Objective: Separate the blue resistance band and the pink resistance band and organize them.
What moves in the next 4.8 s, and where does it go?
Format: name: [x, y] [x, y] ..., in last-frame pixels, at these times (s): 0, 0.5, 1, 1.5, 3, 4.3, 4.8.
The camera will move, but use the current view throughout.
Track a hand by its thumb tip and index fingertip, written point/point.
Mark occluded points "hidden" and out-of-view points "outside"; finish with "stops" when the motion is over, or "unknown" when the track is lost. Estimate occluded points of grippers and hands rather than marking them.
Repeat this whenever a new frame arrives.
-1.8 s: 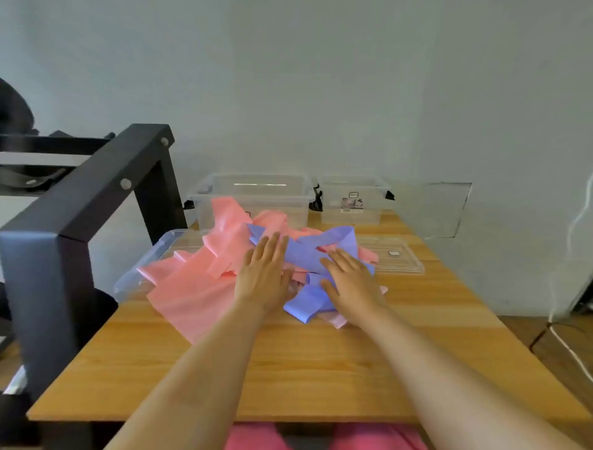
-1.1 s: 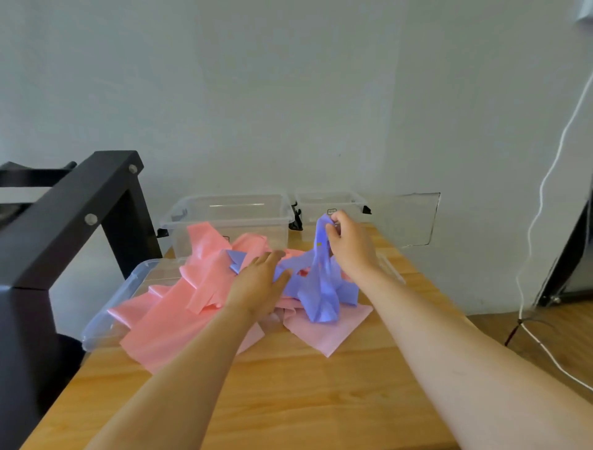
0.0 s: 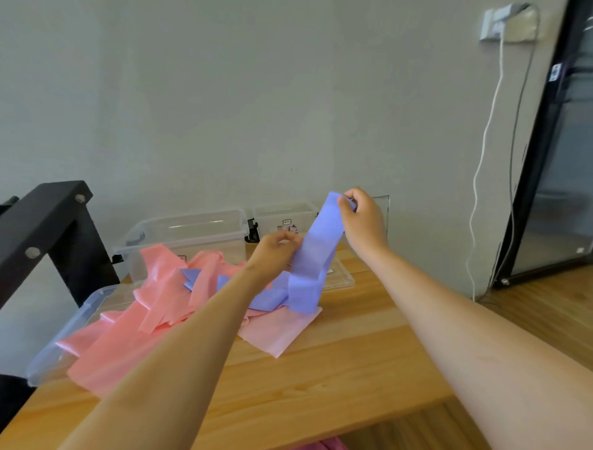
blue resistance band: [315, 252] [331, 309] [331, 309] [331, 309] [331, 309] [331, 309] hidden
blue resistance band: [269, 295] [263, 276] [261, 274] [280, 230] [352, 293] [352, 293] hidden
blue resistance band: hidden [255, 273] [255, 273] [255, 273] [265, 276] [333, 297] [340, 300]
long pink resistance band: [271, 323] [271, 323] [271, 323] [271, 323] [261, 307] [272, 295] [240, 296]
left hand: [295, 240]/[302, 246] [282, 289]/[282, 282] [255, 305]/[250, 281] [267, 273]/[263, 250] [247, 290]/[250, 270] [252, 288]/[250, 282] [188, 285]/[182, 269]
right hand: [343, 200]/[342, 208] [331, 288]/[330, 274] [276, 295]/[273, 287] [309, 213]/[303, 210] [278, 273]/[282, 274] [338, 292]/[341, 293] [219, 283]/[217, 264]

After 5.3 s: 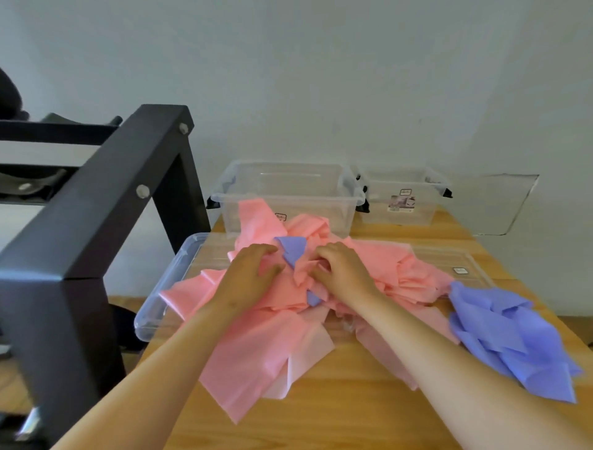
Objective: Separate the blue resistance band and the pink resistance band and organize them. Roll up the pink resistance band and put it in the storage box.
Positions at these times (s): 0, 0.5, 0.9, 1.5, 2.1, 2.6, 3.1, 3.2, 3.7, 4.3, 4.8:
blue resistance band: [293, 252] [310, 264] [316, 276] [412, 207] [514, 296] [499, 325] [493, 333] [512, 335] stops
long pink resistance band: [375, 278] [392, 280] [403, 289] [403, 289] [410, 299] [394, 289] [395, 291] [382, 261] [330, 282] [323, 293] [331, 298]
bunch of pink resistance bands: [248, 311] [260, 297] [260, 297] [260, 297] [260, 297] [260, 297] [260, 297] [275, 305] [251, 322] [269, 361] [269, 361]
left hand: [283, 261]/[275, 248] [317, 279]/[308, 258] [306, 261]/[303, 273] [361, 223]/[368, 221] [443, 293]/[437, 267] [446, 341]/[428, 294] [378, 254]/[378, 258] [348, 224]/[346, 229] [282, 318]/[298, 302] [285, 265]/[281, 245] [287, 261]/[281, 278]
right hand: [312, 268]/[311, 264] [352, 264]/[338, 246] [308, 274]/[313, 264] [442, 154]/[434, 157] [517, 261]/[534, 268] [492, 293]/[480, 272] [461, 309]/[458, 290] [445, 291]/[440, 275] [377, 285]/[369, 275] [343, 268]/[339, 266] [349, 262]/[348, 272]

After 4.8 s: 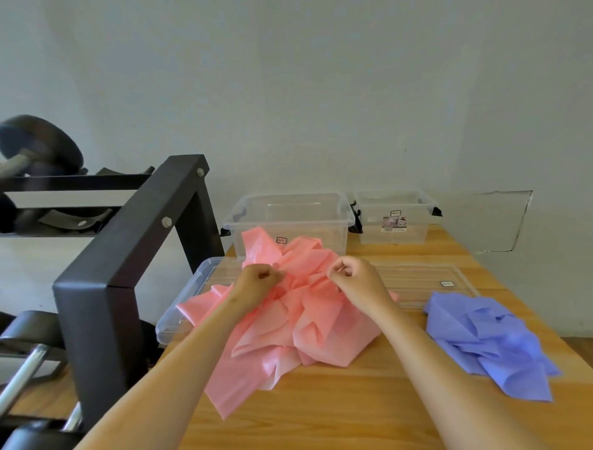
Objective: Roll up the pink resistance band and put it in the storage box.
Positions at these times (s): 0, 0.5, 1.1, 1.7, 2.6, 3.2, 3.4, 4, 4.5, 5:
long pink resistance band: [313, 302] [306, 282] [304, 321] [312, 255] [322, 304] [385, 194] [380, 200] [388, 228] [368, 213] [369, 250]
left hand: [279, 274]/[274, 288] [284, 219]/[287, 241] [304, 323]/[296, 313] [296, 205]/[304, 208] [291, 261]/[290, 262] [302, 70]/[325, 84] [307, 67]/[330, 90] [345, 172]/[359, 178] [378, 184]/[346, 154] [388, 231]/[368, 228]
right hand: [329, 271]/[328, 279] [313, 231]/[320, 222] [323, 277]/[320, 274] [325, 228]/[314, 253] [324, 254]/[317, 259] [411, 49]/[398, 76] [418, 68]/[398, 101] [398, 147]/[380, 166] [369, 223]/[358, 231] [389, 180]/[364, 187]

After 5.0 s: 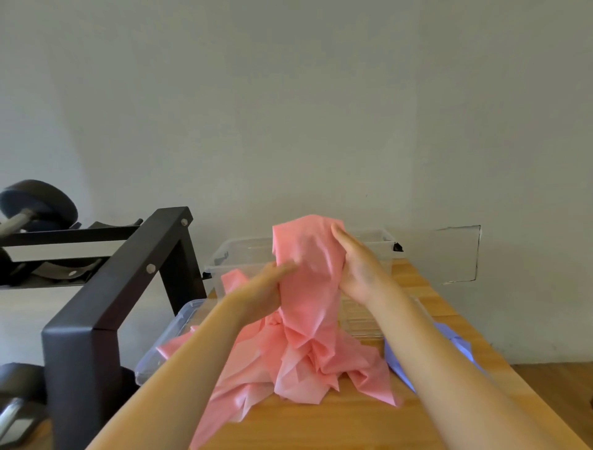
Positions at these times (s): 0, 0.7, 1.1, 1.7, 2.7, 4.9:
long pink resistance band: [309, 283] [295, 302] [296, 272] [331, 283] [341, 297] [321, 363]
left hand: [323, 267]/[317, 266] [277, 263]/[288, 263] [297, 239]/[299, 228] [307, 272]/[311, 277] [317, 261]/[333, 287] [300, 333]/[316, 326]
right hand: [328, 227]/[310, 233] [304, 246]/[287, 259] [303, 258]/[294, 263] [333, 192]/[324, 194] [347, 220]/[339, 220] [326, 343]/[322, 329]

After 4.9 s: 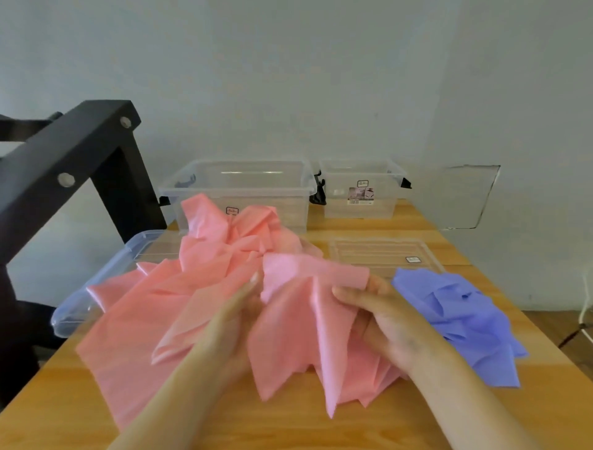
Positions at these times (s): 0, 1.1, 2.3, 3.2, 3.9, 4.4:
long pink resistance band: [315, 329] [313, 323] [311, 312] [303, 303] [312, 298] [310, 302]
left hand: [288, 289]/[309, 275] [271, 296]/[272, 276] [265, 277]/[264, 280] [253, 266]/[255, 271] [255, 270]/[259, 271] [260, 284]/[262, 273]
right hand: [324, 301]/[319, 279] [325, 292]/[323, 267] [337, 269]/[334, 278] [333, 275]/[330, 273] [350, 264]/[336, 257] [349, 263]/[337, 265]

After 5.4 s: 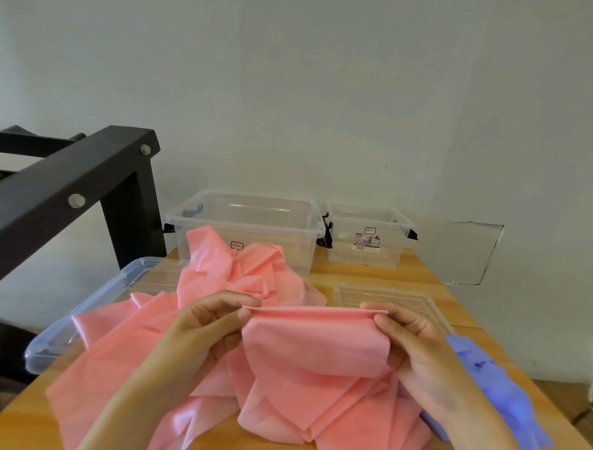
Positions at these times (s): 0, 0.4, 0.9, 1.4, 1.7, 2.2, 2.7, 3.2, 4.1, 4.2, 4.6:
long pink resistance band: [319, 357] [317, 359] [330, 275] outside outside [319, 341] [302, 423] [304, 436] [305, 428] [303, 429] [303, 417]
left hand: [252, 326]/[259, 310] [271, 316]/[264, 319] [270, 172]/[274, 165] outside outside [257, 187]/[256, 183] [244, 331]/[244, 308] [248, 340]/[257, 337] [253, 345]/[251, 340] [252, 347]/[250, 342] [254, 330]/[249, 329]
right hand: [387, 338]/[360, 310] [366, 322]/[357, 318] [416, 197]/[418, 191] outside outside [410, 208]/[428, 196] [353, 332]/[354, 317] [362, 350]/[365, 347] [354, 348]/[357, 339] [352, 348]/[355, 328] [360, 336]/[357, 333]

